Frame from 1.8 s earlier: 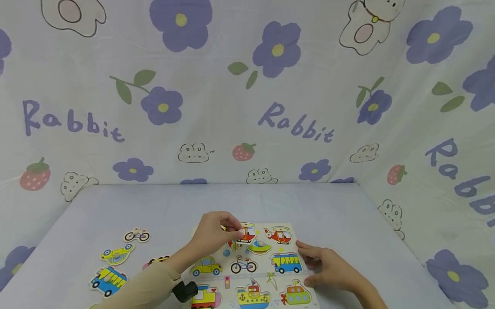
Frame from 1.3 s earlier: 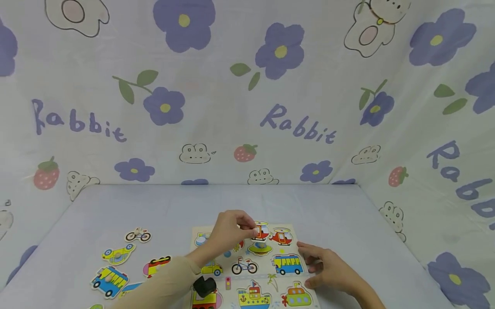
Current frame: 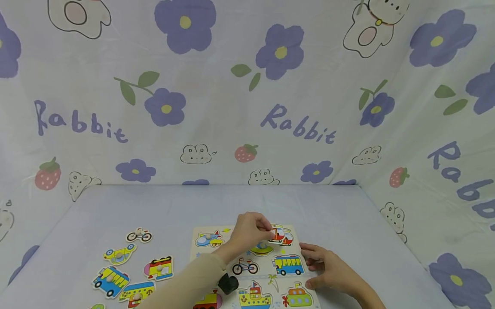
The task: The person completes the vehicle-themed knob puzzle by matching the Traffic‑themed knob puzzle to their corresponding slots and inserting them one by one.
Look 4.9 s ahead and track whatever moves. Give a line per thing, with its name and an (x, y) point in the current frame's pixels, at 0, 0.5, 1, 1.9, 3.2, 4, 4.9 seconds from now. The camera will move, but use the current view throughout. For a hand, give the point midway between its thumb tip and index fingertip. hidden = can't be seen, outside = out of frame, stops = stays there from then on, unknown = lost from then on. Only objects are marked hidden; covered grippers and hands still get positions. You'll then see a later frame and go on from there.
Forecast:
red helicopter puzzle piece: (275, 235) (278, 238) (282, 238) (286, 238) (284, 237) stops
left hand: (275, 225) (278, 226) (282, 228) (286, 229) (282, 229) (282, 230) (220, 222)

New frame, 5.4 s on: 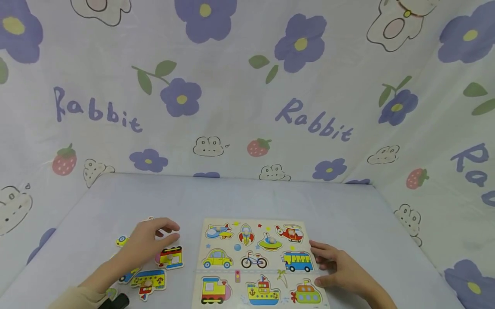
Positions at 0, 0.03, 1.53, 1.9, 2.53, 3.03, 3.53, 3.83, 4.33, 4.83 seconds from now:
yellow car puzzle piece: (123, 240) (123, 240) (135, 243) (135, 242) (132, 238) (151, 237) (173, 240) (182, 242) (200, 253) (218, 265)
left hand: (190, 225) (186, 226) (151, 233) (150, 235) (149, 229) (167, 227) (186, 229) (195, 231) (211, 234) (224, 244)

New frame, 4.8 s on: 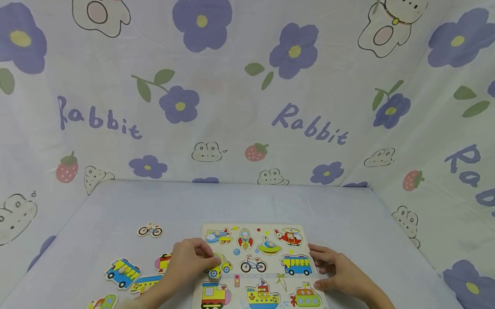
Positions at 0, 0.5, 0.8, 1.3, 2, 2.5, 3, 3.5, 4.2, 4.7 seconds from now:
left hand: (224, 249) (225, 252) (225, 253) (226, 250) (227, 250) (227, 249) (227, 249) (227, 249) (226, 249) (184, 217)

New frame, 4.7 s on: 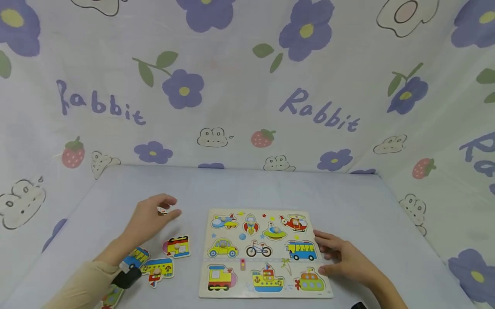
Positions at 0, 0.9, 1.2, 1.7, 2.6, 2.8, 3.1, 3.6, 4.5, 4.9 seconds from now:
bicycle puzzle piece: (162, 210) (162, 210) (162, 210) (161, 216) (166, 213) (170, 211) (176, 211) (198, 218) (219, 230) (237, 238)
left hand: (191, 204) (166, 204) (168, 205) (173, 208) (176, 206) (180, 204) (186, 205) (205, 209) (225, 219) (241, 228)

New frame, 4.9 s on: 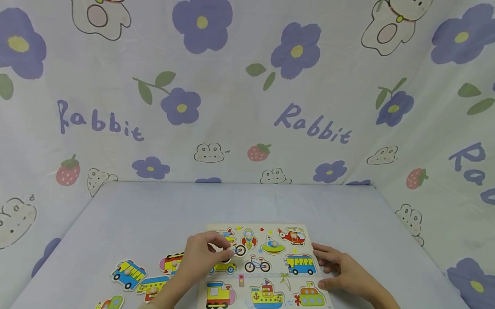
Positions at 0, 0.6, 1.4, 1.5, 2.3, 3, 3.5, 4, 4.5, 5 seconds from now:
bicycle puzzle piece: (234, 251) (249, 255) (259, 266) stops
left hand: (238, 240) (253, 245) (262, 253) (262, 254) (261, 253) (261, 253) (260, 252) (261, 252) (260, 252) (223, 246)

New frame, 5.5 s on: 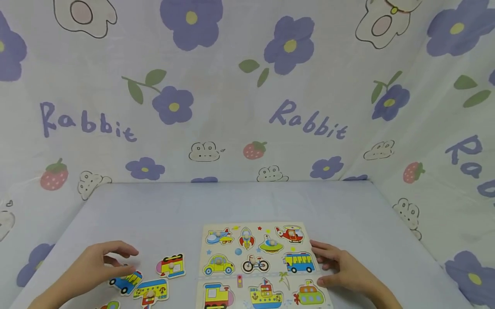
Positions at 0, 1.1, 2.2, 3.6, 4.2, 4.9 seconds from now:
blue bus puzzle piece: (125, 281) (126, 279) (126, 279) (191, 258) (234, 260) (281, 261)
left hand: (153, 251) (145, 261) (144, 261) (203, 245) (241, 247) (283, 247)

